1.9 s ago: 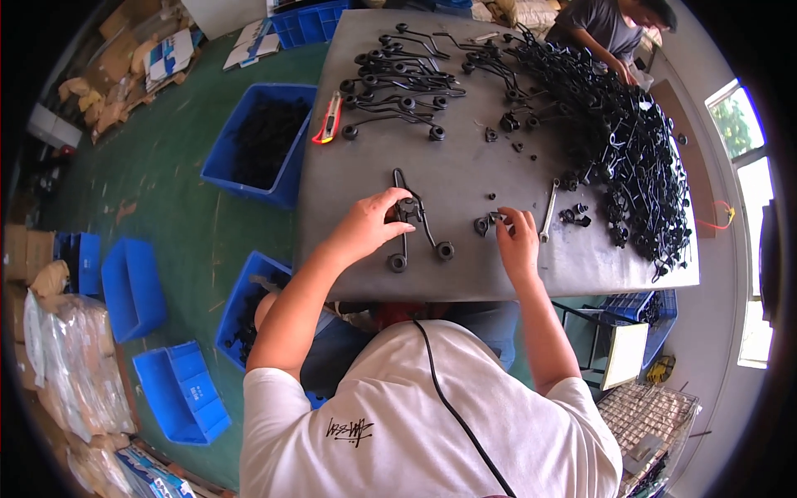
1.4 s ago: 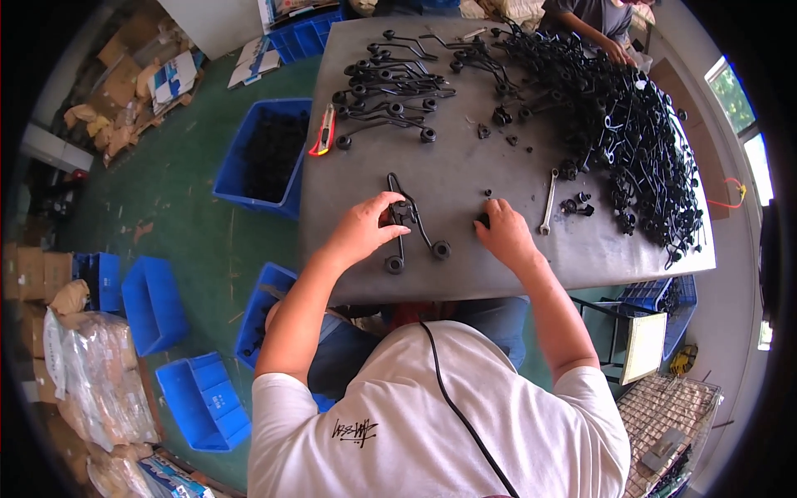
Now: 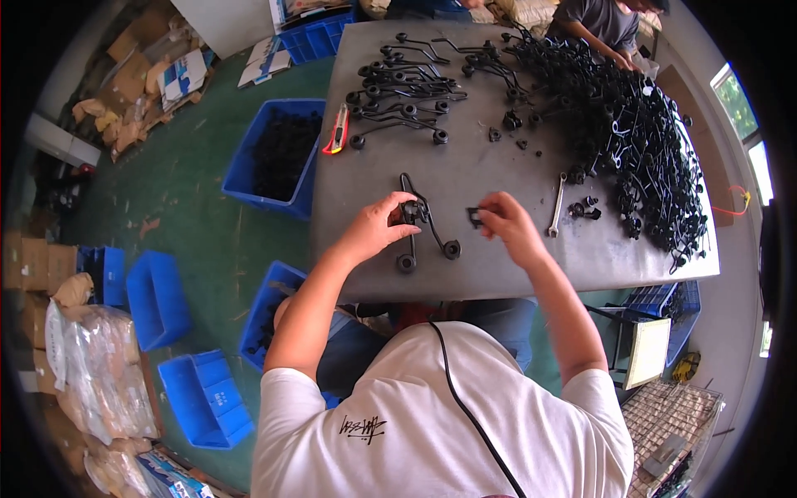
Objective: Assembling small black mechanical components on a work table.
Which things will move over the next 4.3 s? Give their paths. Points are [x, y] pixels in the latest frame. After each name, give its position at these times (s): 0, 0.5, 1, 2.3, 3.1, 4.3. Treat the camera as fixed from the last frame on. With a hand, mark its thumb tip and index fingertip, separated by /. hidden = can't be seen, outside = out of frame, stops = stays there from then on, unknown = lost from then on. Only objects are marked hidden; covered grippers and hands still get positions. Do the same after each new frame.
black wire frame with rollers and clamp: [415, 214] [417, 215] [416, 215] [433, 222] stops
small black clamp plate: [474, 217] [430, 213] hidden hidden hidden hidden
small black round cap: [499, 209] [499, 209] [499, 209] [480, 235] [471, 235] [451, 220]
left hand: [416, 232]/[413, 203] [418, 233]/[413, 201] [415, 228]/[410, 196] [419, 226]/[412, 222] [423, 225]/[420, 222] [423, 226]/[420, 224]
right hand: [478, 217]/[479, 209] [430, 209]/[434, 205] [426, 214]/[431, 201] [479, 228]/[483, 219] [476, 239]/[475, 224] [455, 226]/[457, 214]

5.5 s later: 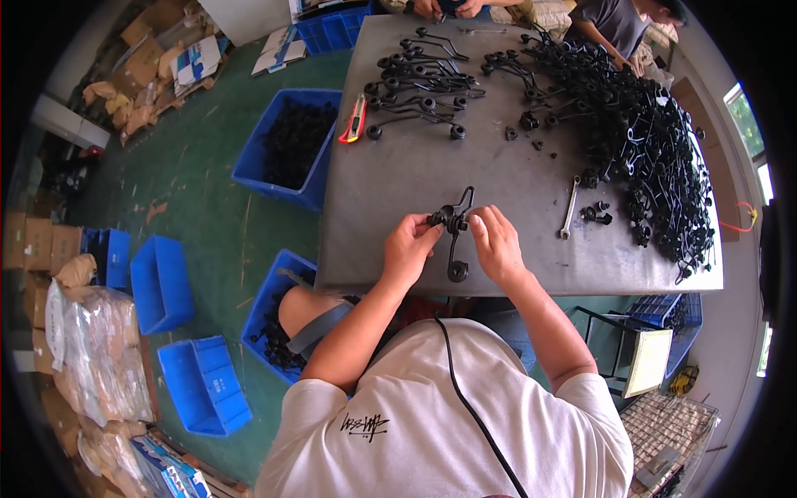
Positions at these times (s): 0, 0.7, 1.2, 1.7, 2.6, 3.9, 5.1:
black wire frame with rollers and clamp: [453, 222] [454, 222] [448, 220] [444, 211] [446, 214] [245, 329] hidden
silver wrench: [570, 208] [570, 208] [570, 208] [574, 192] [495, 255] [534, 181] [534, 181]
left hand: [439, 225]/[433, 220] [442, 226]/[435, 219] [438, 225]/[428, 218] [433, 222]/[420, 209] [436, 233]/[419, 210] [252, 340]/[235, 335] [407, 217]/[406, 205]
right hand: [474, 215]/[475, 229] [462, 225]/[472, 229] [461, 221]/[469, 227] [562, 203]/[575, 196] [489, 246]/[492, 239] [443, 130]/[446, 112] [537, 237]/[542, 225]

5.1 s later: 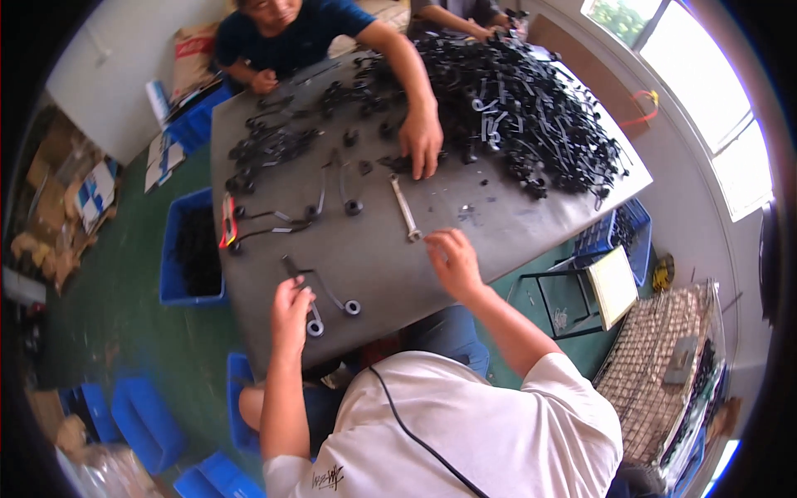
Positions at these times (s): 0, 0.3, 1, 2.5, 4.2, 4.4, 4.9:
black wire frame with rollers: [314, 289] [305, 283] [306, 277] [277, 287] stops
black bolted clamp: hidden hidden [443, 224] [375, 264] [372, 268] [378, 260] [377, 260]
black bolted clamp: hidden [531, 176] [509, 207] stops
left hand: [306, 288]/[302, 277] [290, 292]/[282, 278] [300, 293]/[283, 275] [378, 279]/[365, 247] [365, 275]/[360, 248] [371, 266]/[361, 236] [373, 272]/[363, 249]
right hand: [430, 250]/[429, 236] [526, 173]/[539, 164] [446, 239]/[449, 208] [401, 243]/[398, 234] [399, 261]/[392, 253] [399, 257]/[392, 232] [387, 267]/[380, 249]

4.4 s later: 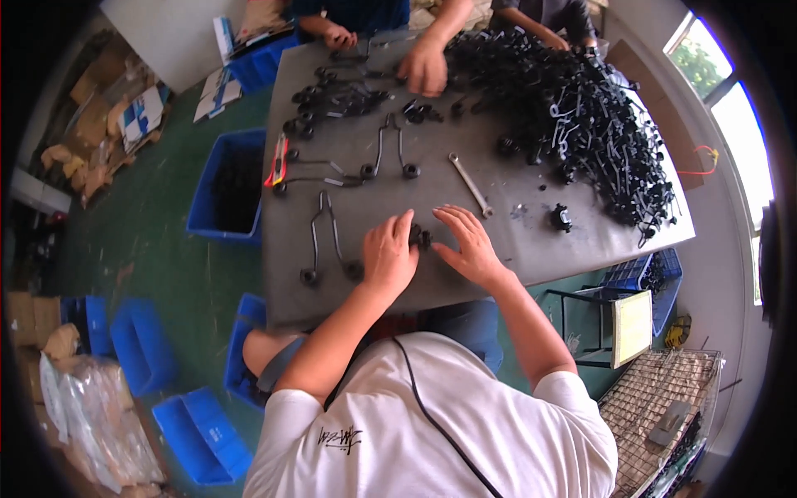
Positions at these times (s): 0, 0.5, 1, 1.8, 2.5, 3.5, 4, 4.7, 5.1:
black wire frame with rollers: [326, 237] [326, 237] [326, 237] [346, 255] [350, 254] stops
black bolted clamp: [420, 237] [418, 237] [413, 236] [391, 235] [377, 231] [375, 230] [364, 237] stops
small black clamp plate: hidden hidden [458, 213] [458, 213] [458, 213] [458, 213] [458, 213] [427, 224] [424, 228]
left hand: [411, 242]/[409, 210] [411, 248]/[408, 223] [359, 243]/[336, 213] [369, 257]/[355, 233] [364, 231]/[360, 227] [376, 248]/[368, 220] [366, 255]/[364, 225] stops
right hand: [441, 239]/[440, 213] [427, 245]/[424, 227] [421, 248]/[419, 220] [406, 238]/[394, 217] [389, 237]/[381, 220] [389, 238]/[380, 216] [467, 216]/[477, 199] [431, 228]/[426, 216] [430, 229]/[431, 220]

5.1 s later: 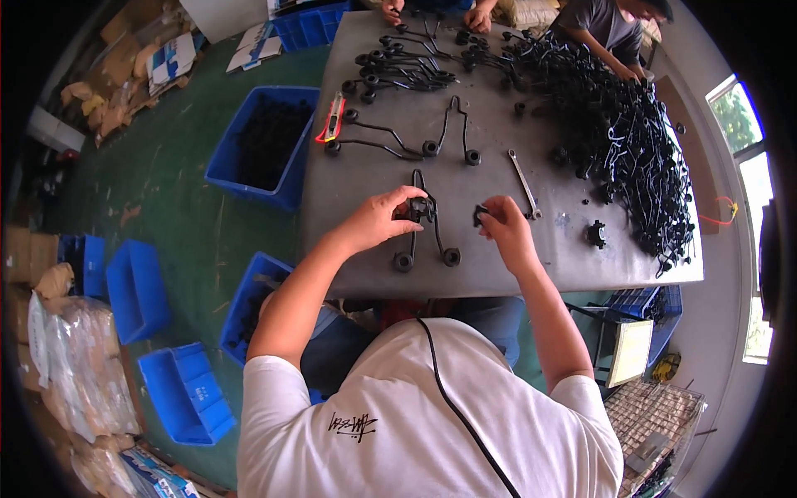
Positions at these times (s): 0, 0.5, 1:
small black clamp plate: [479, 215] [435, 210] hidden
right hand: [482, 217]/[483, 209] [438, 212]/[439, 204] [426, 211]/[435, 208]

